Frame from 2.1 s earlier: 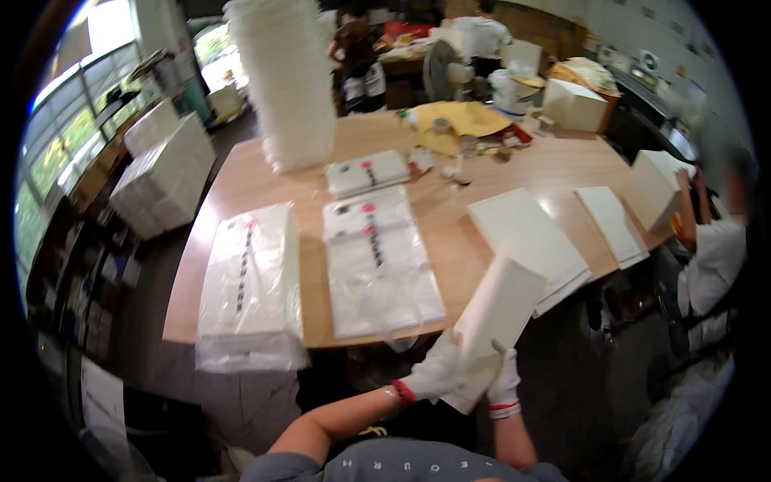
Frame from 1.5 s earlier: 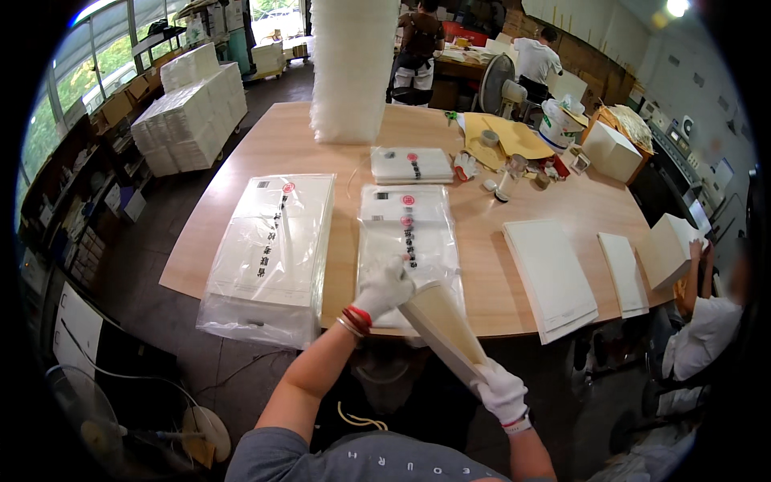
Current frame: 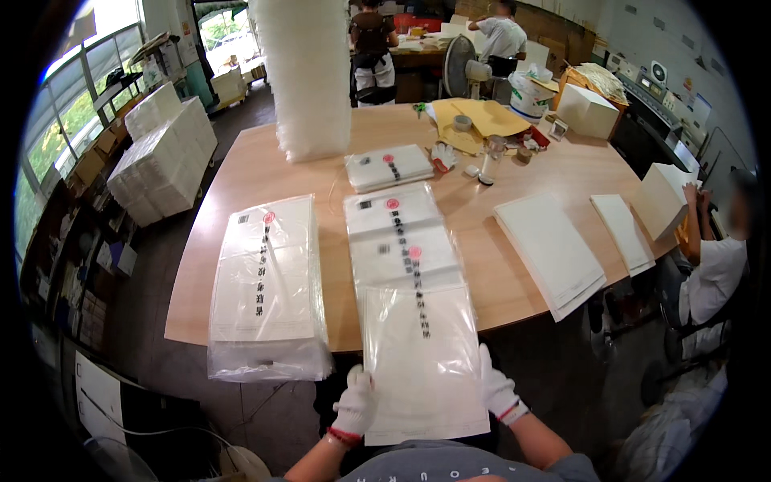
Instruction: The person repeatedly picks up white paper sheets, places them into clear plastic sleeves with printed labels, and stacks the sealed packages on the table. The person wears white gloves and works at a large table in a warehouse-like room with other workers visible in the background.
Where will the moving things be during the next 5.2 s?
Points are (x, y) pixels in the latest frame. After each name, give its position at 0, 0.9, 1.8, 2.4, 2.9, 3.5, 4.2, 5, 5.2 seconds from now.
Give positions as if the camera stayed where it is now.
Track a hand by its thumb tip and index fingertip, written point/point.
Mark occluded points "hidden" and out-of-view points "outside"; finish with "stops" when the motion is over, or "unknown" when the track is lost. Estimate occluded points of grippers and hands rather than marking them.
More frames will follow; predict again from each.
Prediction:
white paper sheets: (424, 365) (373, 304) (268, 267) stops
clear printed plastic sleeve: (419, 331) (374, 312) (267, 277) stops
white paper sheets: (549, 249) (549, 249) (549, 249) (549, 249) (549, 249) (553, 249) (535, 321) (558, 307) (487, 332)
clear printed plastic sleeve: (400, 241) (400, 241) (408, 262) (408, 257) (413, 259) (420, 270) (420, 270) (411, 270) (400, 264)
left hand: (372, 388)/(369, 380) (325, 410)/(329, 419) (413, 340)/(412, 334) (417, 280)/(413, 280) (433, 239)/(431, 230) (413, 300)/(411, 268) (500, 350)/(503, 336) (452, 296)/(461, 282) (444, 257)/(441, 243)
right hand: (477, 379)/(488, 347) (431, 368)/(417, 364) (456, 374)/(448, 374) (427, 282)/(419, 281) (421, 277)/(424, 268) (556, 307)/(566, 282) (529, 369)/(532, 360) (552, 354)/(556, 337) (509, 364)/(512, 351)

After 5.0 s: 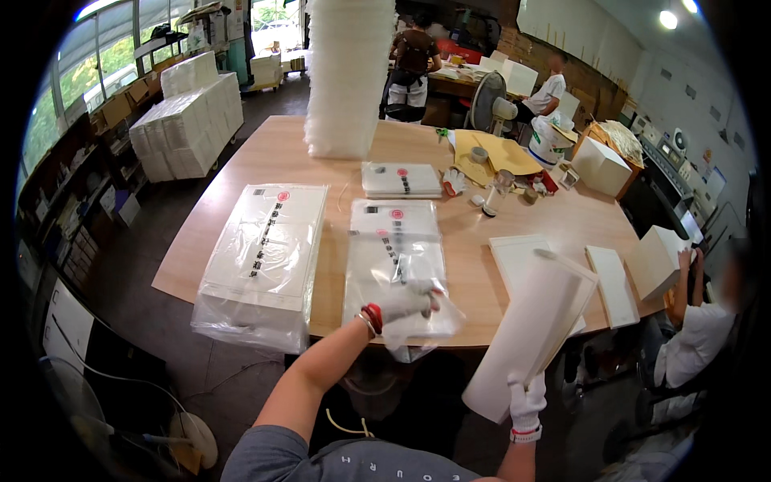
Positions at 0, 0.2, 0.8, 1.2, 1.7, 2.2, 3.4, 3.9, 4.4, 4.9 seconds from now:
white paper sheets: (530, 334) (458, 345) (401, 337) (399, 362) (395, 374) (389, 362) (267, 240) stops
clear printed plastic sleeve: (400, 275) (391, 267) (400, 266) (403, 310) (394, 370) (389, 364) (264, 248) stops
left hand: (433, 305)/(443, 294) (433, 268)/(433, 256) (387, 302)/(390, 285) (355, 353)/(353, 328) (342, 431)/(343, 425) (357, 410)/(356, 412) (266, 361)/(265, 356) (411, 327)/(404, 316) (403, 331)/(395, 320) (396, 313)/(391, 313)
right hand: (516, 378)/(524, 362) (474, 379)/(479, 368) (448, 313)/(457, 296) (450, 361)/(464, 332) (432, 445)/(433, 417) (427, 411)/(417, 398) (333, 325)/(333, 319) (543, 368)/(541, 373) (470, 378)/(464, 376) (443, 367)/(439, 362)

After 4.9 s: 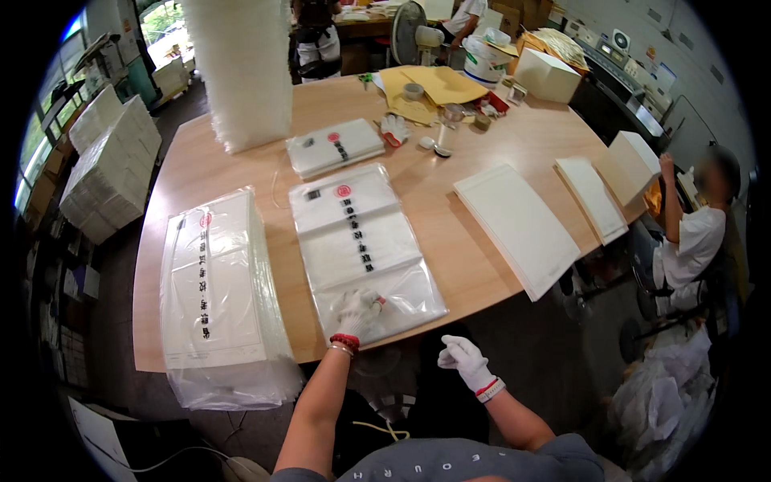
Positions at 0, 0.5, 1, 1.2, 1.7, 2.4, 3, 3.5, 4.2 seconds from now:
white paper sheets: (517, 228) (517, 228) (517, 228) (517, 228) (524, 224) (478, 290) (520, 296) (448, 311) (404, 330)
clear printed plastic sleeve: (366, 253) (367, 253) (367, 253) (375, 258) (367, 257) (367, 257) (370, 254) (374, 250) (388, 268)
left hand: (380, 303)/(375, 303) (349, 266)/(353, 270) (382, 256)/(373, 242) (369, 280)/(355, 255) (458, 339)/(461, 332) (460, 369)/(454, 331) (405, 279)/(408, 269) (433, 267)/(437, 251) (352, 317)/(346, 307)
right hand: (451, 344)/(444, 339) (418, 307)/(426, 295) (378, 311)/(377, 295) (473, 325)/(475, 313) (539, 284)/(543, 278) (464, 332)/(461, 324) (521, 349)/(521, 337) (447, 314)/(448, 298) (452, 301)/(457, 273)

